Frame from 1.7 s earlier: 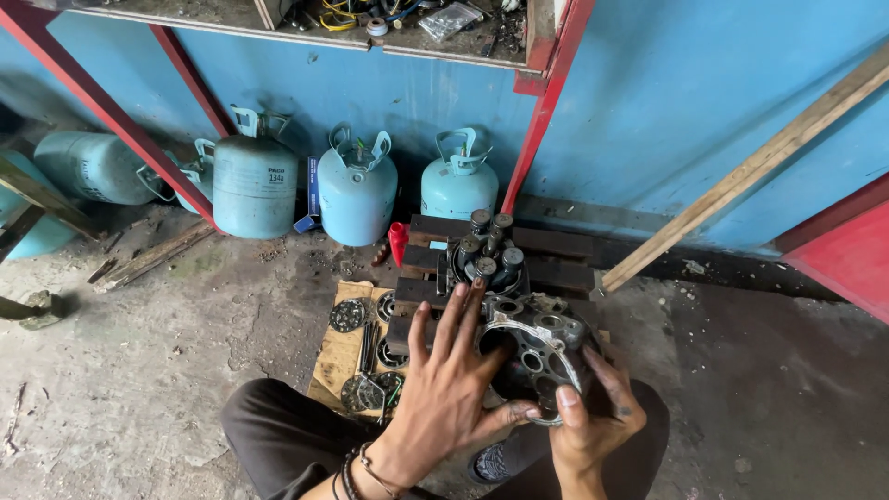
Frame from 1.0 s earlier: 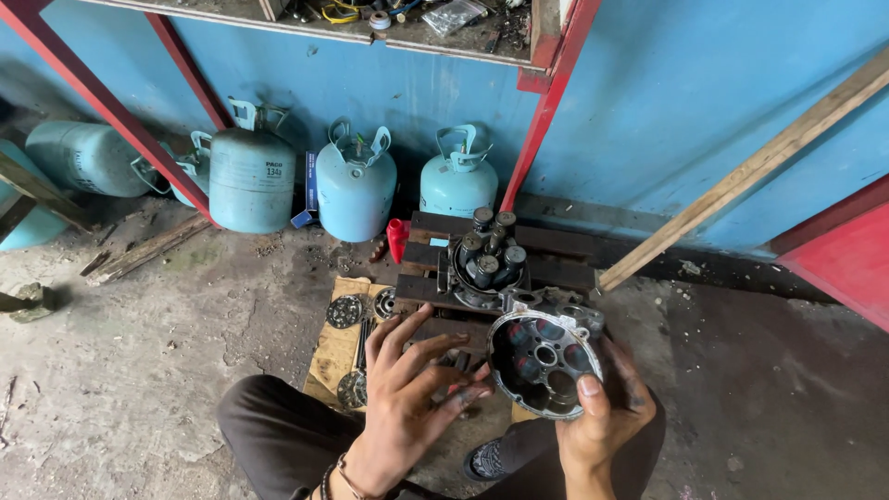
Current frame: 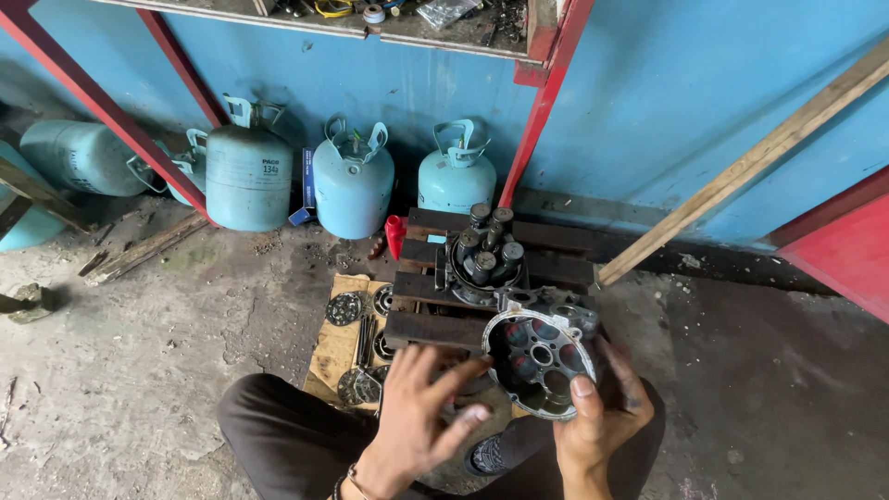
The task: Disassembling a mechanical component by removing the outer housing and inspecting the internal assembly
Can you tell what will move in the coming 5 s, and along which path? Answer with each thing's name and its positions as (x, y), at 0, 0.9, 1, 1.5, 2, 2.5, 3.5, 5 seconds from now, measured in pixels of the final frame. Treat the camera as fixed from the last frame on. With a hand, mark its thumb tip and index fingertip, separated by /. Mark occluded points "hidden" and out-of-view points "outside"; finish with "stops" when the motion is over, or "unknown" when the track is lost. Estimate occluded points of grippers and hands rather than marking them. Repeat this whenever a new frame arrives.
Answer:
left hand: (489, 404)/(488, 360) (518, 408)/(530, 369) (499, 395)/(529, 365) (463, 382)/(504, 374) (451, 371)/(460, 364) (523, 416)/(508, 344) (502, 374)/(510, 335) (501, 356)/(513, 341)
right hand: (582, 385)/(593, 340) (569, 399)/(581, 357) (572, 401)/(583, 359) (594, 388)/(601, 344) (599, 386)/(599, 340) (593, 392)/(593, 343) (571, 388)/(579, 345) (563, 386)/(573, 347)

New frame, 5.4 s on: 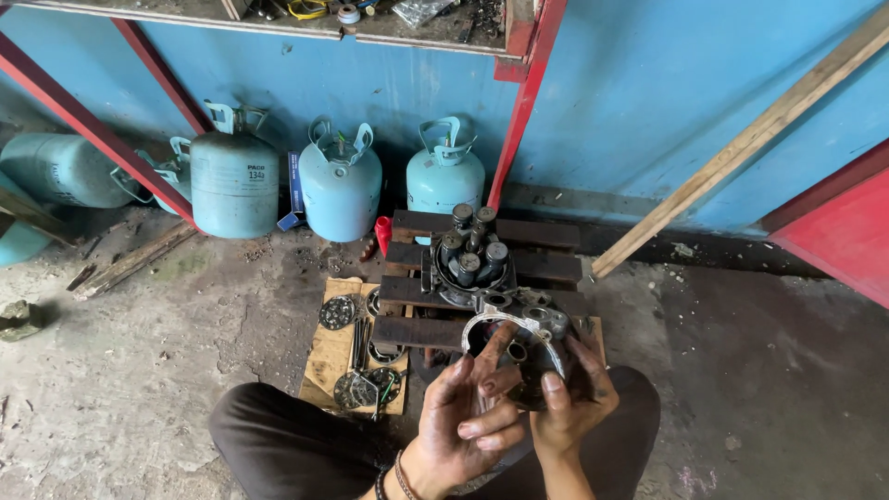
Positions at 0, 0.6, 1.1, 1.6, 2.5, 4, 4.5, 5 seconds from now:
round metal compressor housing with bores: (522, 349) (533, 353) (521, 355) (532, 352) (527, 331) (526, 329) (549, 332) (563, 312)
left hand: (463, 358)/(508, 322) (523, 412)/(518, 390) (580, 425)/(550, 369) (575, 443)/(589, 348) (543, 416)/(522, 354) (534, 414)/(537, 353) (455, 395)/(456, 406) (434, 384)/(428, 386)
right hand: (549, 380)/(555, 341) (575, 380)/(575, 334) (566, 383)/(570, 343) (581, 380)/(577, 347) (577, 347)/(570, 311) (572, 349)/(557, 319) (591, 353)/(591, 321) (603, 326)/(601, 303)

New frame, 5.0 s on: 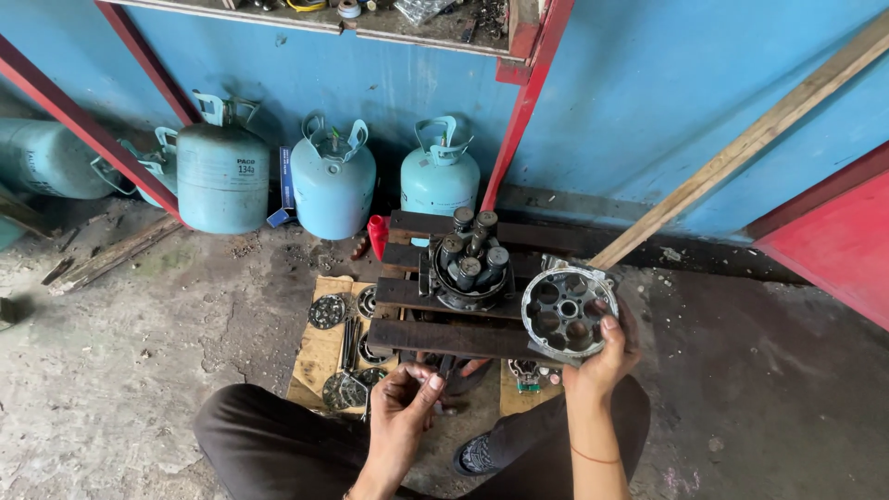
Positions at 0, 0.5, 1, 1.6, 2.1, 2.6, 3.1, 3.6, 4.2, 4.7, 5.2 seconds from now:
round metal compressor housing with bores: (569, 311) (576, 285) (570, 270) (563, 273) (561, 275) (561, 276) (560, 276) (558, 278) (568, 273) stops
left hand: (440, 382)/(433, 384) (423, 374)/(416, 359) (422, 383)/(414, 365) (429, 385)/(422, 368) (427, 391)/(421, 375) (432, 399)/(425, 386) (431, 405)/(424, 389) (427, 364)/(419, 347) (463, 301)/(426, 247) (466, 309)/(430, 249) (449, 279)/(441, 247)
right hand: (609, 326)/(607, 303) (617, 285)/(615, 277) (609, 268)/(600, 261) (594, 266)/(587, 259) (587, 266)/(581, 269) (591, 269)/(581, 274) (590, 271)/(581, 275) (584, 271)/(577, 285) (511, 279)/(522, 245) (497, 271)/(492, 243) (511, 248)/(509, 243)

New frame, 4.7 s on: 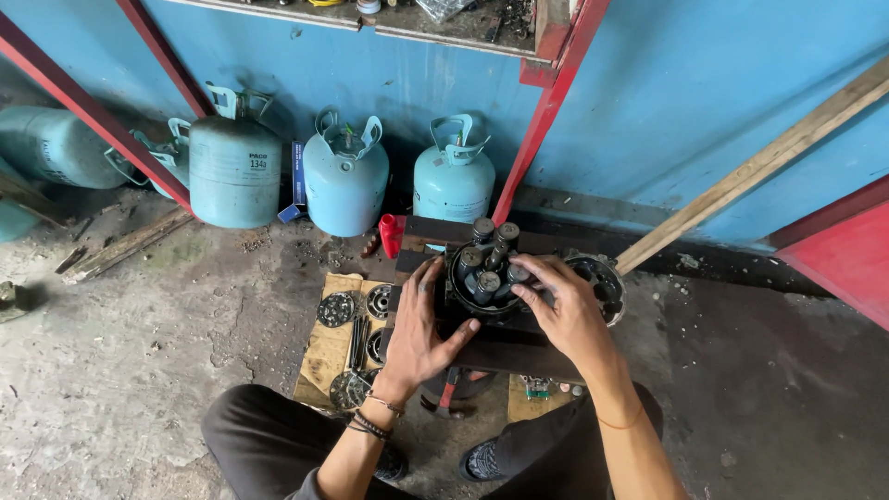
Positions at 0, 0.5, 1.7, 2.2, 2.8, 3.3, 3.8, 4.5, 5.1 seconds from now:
left hand: (481, 324)/(445, 261) (464, 293)/(456, 259) (475, 277)/(463, 260) (474, 282)/(461, 263) (474, 283)/(464, 264) stops
right hand: (514, 287)/(510, 257) (526, 260)/(525, 255) (516, 227)/(505, 214) (508, 245)/(499, 235) (509, 241)/(497, 234) (511, 263)/(514, 213) (482, 288)/(498, 240) (490, 251)/(513, 258) (494, 245)/(530, 270)

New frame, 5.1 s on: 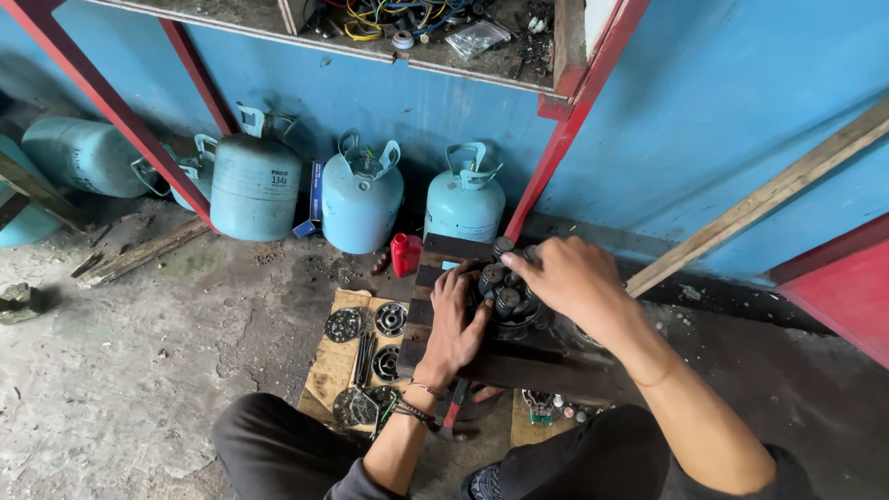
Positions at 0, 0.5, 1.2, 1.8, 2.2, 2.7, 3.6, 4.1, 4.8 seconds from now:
left hand: (495, 302)/(486, 278) (477, 301)/(485, 277) (479, 302)/(479, 291) (481, 300)/(474, 291) (469, 302)/(475, 274) (471, 302)/(468, 279) (469, 264)/(477, 261) (473, 272)/(480, 259) (475, 263)/(477, 253)
right hand: (514, 260)/(547, 286) (569, 276)/(592, 318) (575, 303)/(593, 342) (581, 324)/(595, 357) (573, 342)/(594, 367) (565, 365)/(580, 385) (564, 410)/(572, 422) (553, 419)/(563, 432) (543, 431)/(557, 452)

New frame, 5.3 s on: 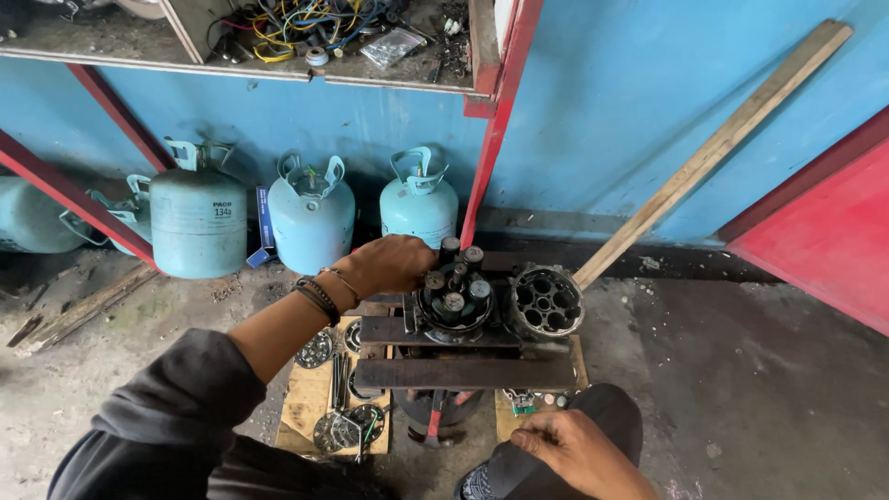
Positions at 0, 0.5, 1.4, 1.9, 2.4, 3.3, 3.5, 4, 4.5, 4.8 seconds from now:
small round silver metal piece: hidden hidden (393, 277) (409, 339) (445, 373) (474, 416) (474, 423) hidden hidden hidden
left hand: (415, 275)/(417, 266) (410, 276)/(422, 265) (395, 281)/(396, 284) (421, 356)/(427, 343) (448, 389)/(447, 362) (465, 430)/(471, 423) (466, 439)/(471, 430) (459, 441)/(459, 434) (446, 421)/(448, 417) (425, 367)/(428, 354)
right hand: (513, 438)/(527, 454) (504, 453)/(516, 465) (492, 464)/(503, 476) (474, 450)/(484, 459) (466, 449)/(479, 464) (489, 426)/(473, 414) (485, 433)/(473, 416) (484, 431)/(473, 418) (481, 414)/(465, 407) (504, 381)/(492, 383)

